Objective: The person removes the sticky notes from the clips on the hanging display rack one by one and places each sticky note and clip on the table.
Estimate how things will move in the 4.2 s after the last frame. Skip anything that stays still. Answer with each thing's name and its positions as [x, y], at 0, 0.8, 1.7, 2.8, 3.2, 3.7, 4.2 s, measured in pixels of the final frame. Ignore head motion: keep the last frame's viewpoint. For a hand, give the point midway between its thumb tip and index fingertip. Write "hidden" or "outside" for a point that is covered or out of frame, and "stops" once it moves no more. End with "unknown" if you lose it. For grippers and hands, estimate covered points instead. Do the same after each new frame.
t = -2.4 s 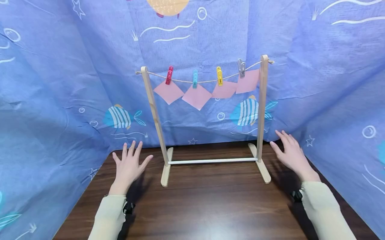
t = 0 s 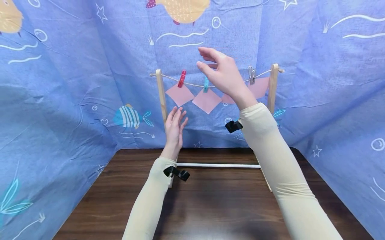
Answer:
pink sticky note: [180, 95] [179, 98] [179, 101] [180, 101] [177, 105] [175, 109] [170, 116]
red clothespin: [182, 79] [182, 79] [180, 83] [183, 77] [185, 85] [195, 105] [217, 121]
left hand: [177, 108] [180, 109] [180, 111] [182, 112] [178, 115] [174, 120] [166, 125]
right hand: [198, 55] [179, 73] [178, 77] [183, 72] [186, 81] [194, 100] [216, 116]

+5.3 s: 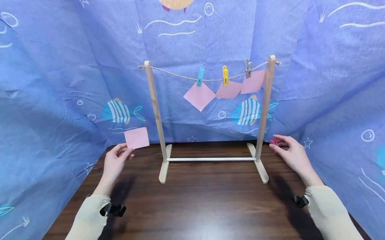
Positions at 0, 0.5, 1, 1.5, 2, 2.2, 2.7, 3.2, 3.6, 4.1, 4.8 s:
pink sticky note: [137, 138] [138, 149] [142, 161] [147, 167] [149, 173] [151, 174] stops
red clothespin: [274, 141] [278, 154] [280, 164] [275, 169] [273, 171] stops
left hand: [129, 147] [129, 157] [133, 168] [137, 173] [138, 177] [141, 176] [140, 176] [138, 174] [139, 174] [147, 163] [151, 134]
right hand: [274, 141] [278, 151] [280, 160] [274, 165] [271, 166] [272, 167] [273, 166] [274, 165] [275, 165] [274, 159] [278, 128]

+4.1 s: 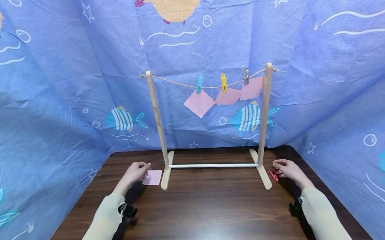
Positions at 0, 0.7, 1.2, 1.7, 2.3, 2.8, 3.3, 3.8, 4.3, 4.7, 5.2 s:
left hand: [149, 169] [153, 140] [167, 130] [176, 125] [187, 122] [192, 117] [195, 114] [196, 112] [193, 111] [194, 111] [188, 109]
right hand: [277, 164] [278, 133] [269, 118] [265, 107] [243, 90] [226, 83] [213, 80] [208, 80] [206, 77] stops

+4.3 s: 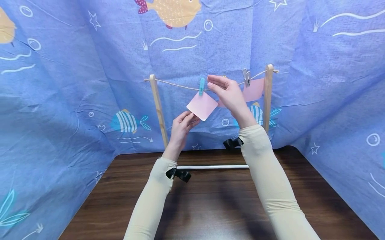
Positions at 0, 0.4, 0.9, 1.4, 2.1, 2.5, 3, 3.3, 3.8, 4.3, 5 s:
pink sticky note: [202, 106] [202, 105] [198, 106] [196, 107] [197, 106] [197, 106] [197, 107] [196, 107] [195, 109] [192, 112] [177, 124]
light blue clothespin: [202, 87] [202, 87] [202, 88] [201, 89] [202, 90] [203, 88] [206, 84] [207, 84] [209, 86] [212, 96] [237, 116]
left hand: [196, 112] [197, 112] [191, 111] [189, 110] [190, 111] [190, 111] [190, 111] [189, 111] [187, 113] [184, 115] [170, 129]
right hand: [208, 80] [207, 79] [206, 80] [204, 82] [205, 83] [206, 82] [212, 78] [212, 78] [214, 80] [217, 87] [238, 106]

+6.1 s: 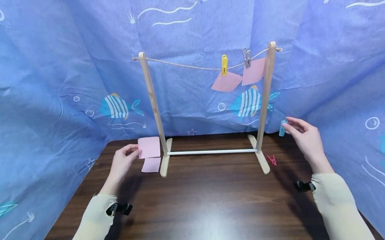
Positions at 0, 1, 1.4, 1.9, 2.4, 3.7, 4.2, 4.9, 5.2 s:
pink sticky note: [149, 147] [145, 173] [147, 177] [147, 179] [148, 180] [135, 188] stops
light blue clothespin: [283, 128] [284, 156] [282, 159] [282, 162] stops
left hand: [139, 149] [137, 174] [139, 179] [140, 181] [140, 181] [159, 151] [180, 131] [201, 101] [210, 90]
right hand: [286, 121] [286, 151] [285, 154] [283, 157] [282, 158] [285, 137] [279, 118] [270, 95] [261, 89]

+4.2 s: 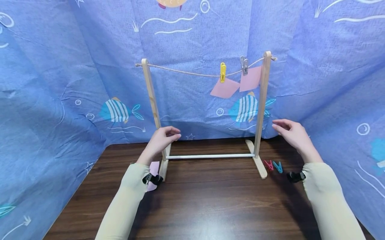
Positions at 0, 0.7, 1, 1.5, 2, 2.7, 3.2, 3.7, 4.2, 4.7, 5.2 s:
pink sticky note: [225, 88] [225, 88] [225, 88] [225, 90] [222, 91] [222, 92] [221, 92] [221, 92] [221, 91] [220, 93] [215, 97]
yellow clothespin: [223, 73] [223, 73] [223, 73] [223, 73] [223, 73] [222, 74] [223, 75] [223, 76] [223, 76] [227, 75] [234, 83]
left hand: [180, 134] [201, 106] [209, 96] [214, 95] [211, 94] [211, 94] [210, 95] [210, 96] [210, 96] [209, 98] [204, 102]
right hand: [275, 123] [266, 101] [258, 95] [244, 82] [233, 67] [225, 70] [224, 66] [223, 71] [226, 71] [232, 71] [238, 79]

